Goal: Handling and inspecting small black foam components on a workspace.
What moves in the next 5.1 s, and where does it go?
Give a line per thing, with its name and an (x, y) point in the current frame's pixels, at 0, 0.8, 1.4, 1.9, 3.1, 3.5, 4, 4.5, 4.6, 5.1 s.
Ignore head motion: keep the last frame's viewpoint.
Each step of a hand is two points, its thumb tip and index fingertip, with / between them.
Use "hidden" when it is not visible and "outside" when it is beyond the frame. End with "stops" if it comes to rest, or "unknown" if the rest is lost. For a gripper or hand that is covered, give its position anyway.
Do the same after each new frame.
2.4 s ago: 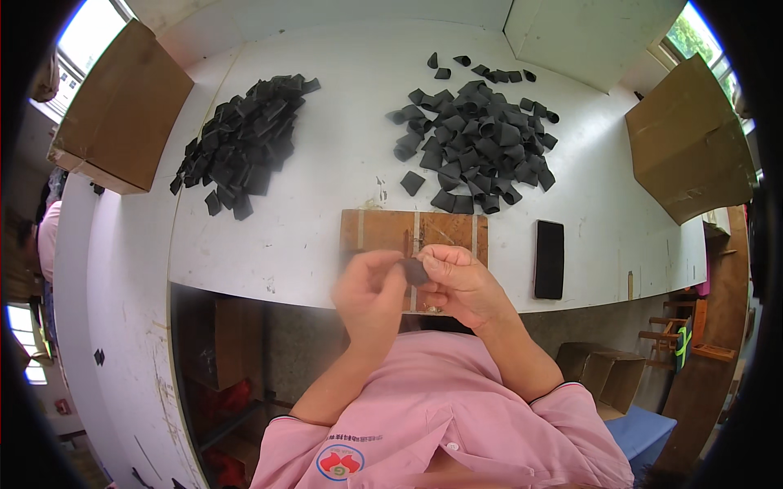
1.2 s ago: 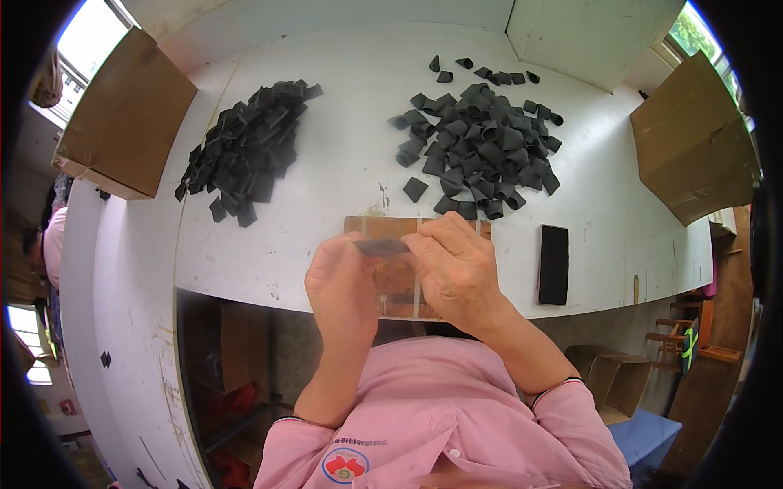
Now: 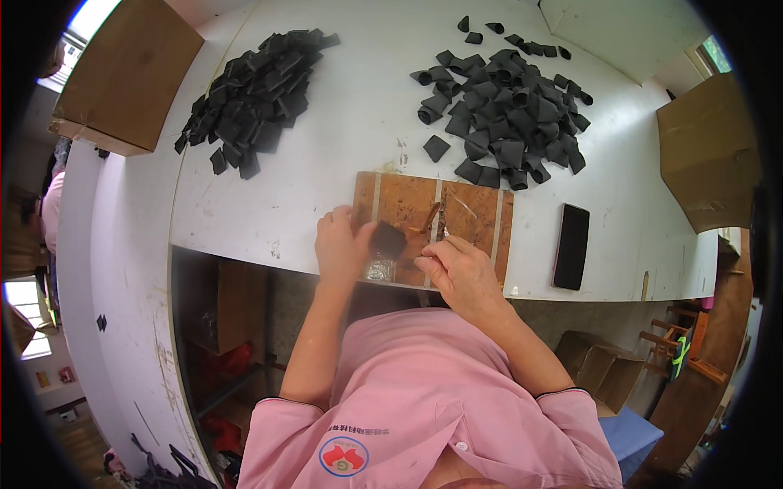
small black fabric sleeve: (388, 240) (388, 240) (441, 259) (455, 252) (417, 222) (422, 214) (404, 208) (419, 206) (430, 195) hidden
left hand: (360, 223)/(354, 222) (359, 225)/(349, 220) (430, 267)/(428, 255) (444, 258)/(444, 252) (381, 220)/(398, 197) (404, 199)/(400, 170) (370, 203)/(378, 201) (422, 210)/(422, 202) (411, 205)/(410, 201) (285, 147)/(252, 121)
right hand: (422, 264)/(432, 261) (432, 265)/(438, 263) (444, 249)/(435, 253) (453, 239)/(447, 242) (435, 187)/(436, 216) (441, 216)/(454, 200) (438, 225)/(442, 210) (445, 223)/(453, 218) (457, 202)/(466, 207) (460, 197)/(466, 185)

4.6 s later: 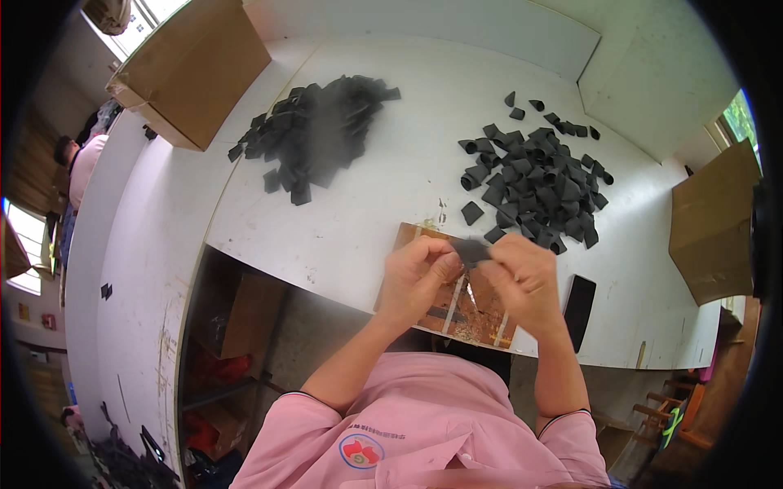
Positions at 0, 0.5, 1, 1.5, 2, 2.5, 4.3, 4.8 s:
bunch of black fabric sleeves: hidden (318, 176) (311, 173) (312, 203) (385, 232) (399, 243) (395, 237) (395, 237)
left hand: (451, 258)/(450, 254) (337, 182)/(313, 150) (313, 167)/(312, 155) (320, 208)/(323, 193) (378, 249)/(387, 232) (381, 241)/(378, 214) (329, 190)/(324, 197) (388, 213)/(386, 208)
right hand: (492, 262)/(498, 266) (487, 258)/(494, 248) (491, 259)/(494, 253) (493, 256)/(494, 253) (493, 253)/(495, 250) (494, 252)/(495, 248) (454, 245)/(461, 244) (475, 286)/(478, 288)

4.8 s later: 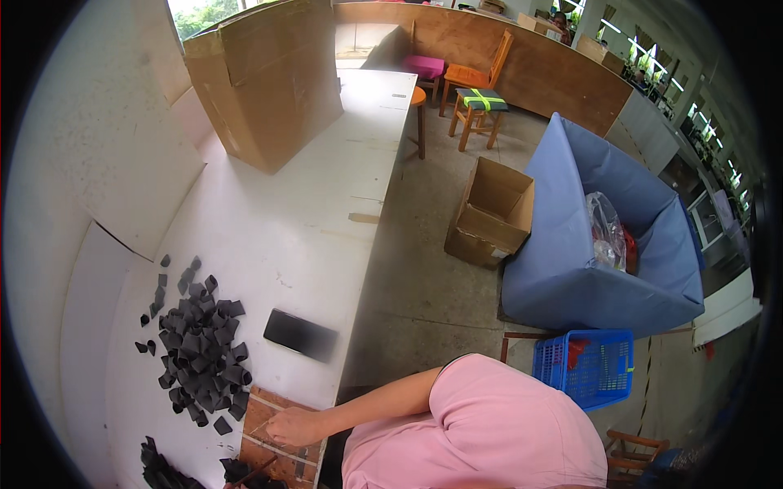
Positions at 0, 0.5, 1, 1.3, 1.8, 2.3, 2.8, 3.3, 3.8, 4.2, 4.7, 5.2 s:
small black fabric sleeve: hidden hidden outside (269, 484) (270, 470) (260, 472) outside (242, 486) outside outside hidden hidden
left hand: (238, 486)/(236, 485) outside outside outside (280, 479)/(280, 479) (260, 483)/(255, 484) outside outside outside outside (242, 472)/(239, 478) (244, 471)/(246, 475)
right hand: (278, 441)/(281, 436) (291, 454)/(291, 451) outside/(263, 482) (261, 475)/(269, 477) (259, 462)/(255, 450) (269, 469)/(267, 466) (242, 488)/(259, 488) (235, 485)/(240, 476) outside/(228, 487) (246, 485)/(235, 483) (233, 440)/(244, 447) (265, 461)/(277, 462)

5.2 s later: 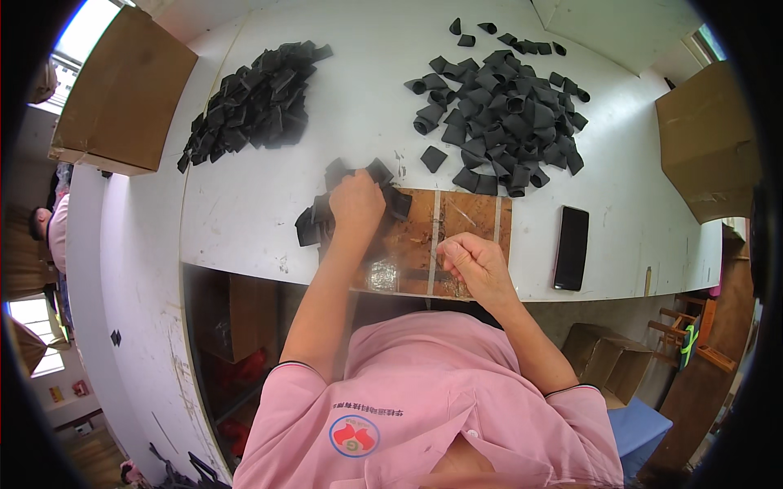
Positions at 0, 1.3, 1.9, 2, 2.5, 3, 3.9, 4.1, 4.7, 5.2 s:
small black fabric sleeve: hidden (432, 259) (413, 234) (421, 244) (419, 240) (415, 243) (403, 238) (404, 238) (412, 239) (420, 232)
left hand: (371, 187)/(363, 189) (423, 266)/(416, 249) (379, 232)/(396, 212) (387, 242)/(402, 229) (387, 232)/(399, 214) (389, 237)/(400, 224) (375, 233)/(387, 233) (367, 236)/(380, 235) (422, 244)/(419, 234) (416, 235)/(412, 223)
right hand: (449, 246)/(442, 255) (437, 253)/(441, 249) (424, 205)/(427, 234) (431, 219)/(431, 245) (432, 211)/(431, 239) (421, 217)/(432, 242) (421, 249)/(427, 231) (426, 247)/(434, 230) (433, 246)/(436, 231) (426, 243)/(434, 233)

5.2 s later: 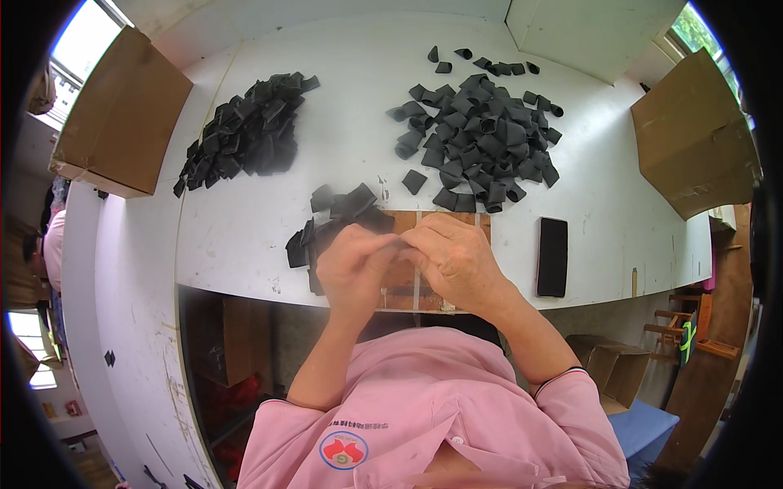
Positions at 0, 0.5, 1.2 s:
small black fabric sleeve: (399, 246) (465, 157) hidden
left hand: (395, 250)/(391, 239) (315, 204)/(309, 198) (361, 258)/(364, 250)
right hand: (405, 256)/(411, 246) (467, 167)/(453, 191) (396, 289)/(396, 289)

